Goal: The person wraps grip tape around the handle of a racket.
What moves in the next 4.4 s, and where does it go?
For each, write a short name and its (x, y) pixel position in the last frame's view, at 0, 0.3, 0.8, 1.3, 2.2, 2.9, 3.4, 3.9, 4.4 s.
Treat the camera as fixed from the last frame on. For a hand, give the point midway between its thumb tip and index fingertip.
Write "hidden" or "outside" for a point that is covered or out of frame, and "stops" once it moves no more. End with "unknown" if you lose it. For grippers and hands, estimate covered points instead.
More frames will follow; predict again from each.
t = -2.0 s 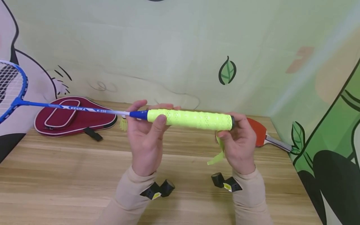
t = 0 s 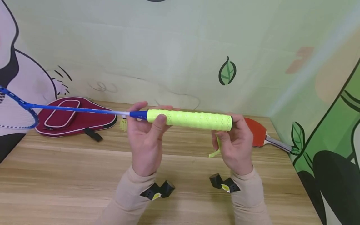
blue badminton racket: (108, 112) (108, 111) (106, 113) (108, 113) (108, 113) (110, 112) (110, 113) (113, 113) (116, 110)

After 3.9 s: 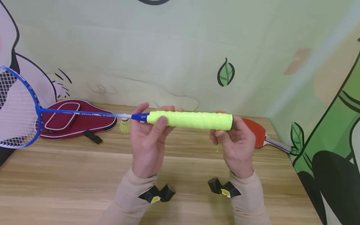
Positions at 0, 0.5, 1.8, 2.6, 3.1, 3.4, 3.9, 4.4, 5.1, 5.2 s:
neon yellow grip tape: (191, 120) (192, 124) (193, 123) (194, 120) (196, 124) (198, 124) (194, 124) (193, 126) (192, 125) (190, 125)
left hand: (157, 110) (159, 114) (160, 115) (160, 113) (161, 115) (164, 116) (160, 115) stops
right hand: (211, 122) (212, 127) (214, 127) (214, 122) (219, 122) (220, 121) (213, 125) stops

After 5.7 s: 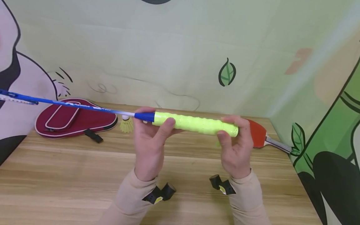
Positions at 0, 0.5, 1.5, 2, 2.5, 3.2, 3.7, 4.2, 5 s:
neon yellow grip tape: (196, 124) (196, 125) (192, 126) (192, 125) (193, 127) (188, 127) (189, 127) (189, 127) (192, 127)
right hand: (215, 124) (215, 125) (209, 127) (210, 125) (210, 130) (203, 131) stops

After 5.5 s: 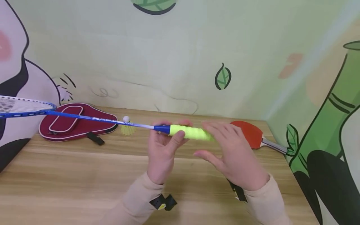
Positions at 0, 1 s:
blue badminton racket: (127, 124) (142, 157)
neon yellow grip tape: (192, 133) (219, 169)

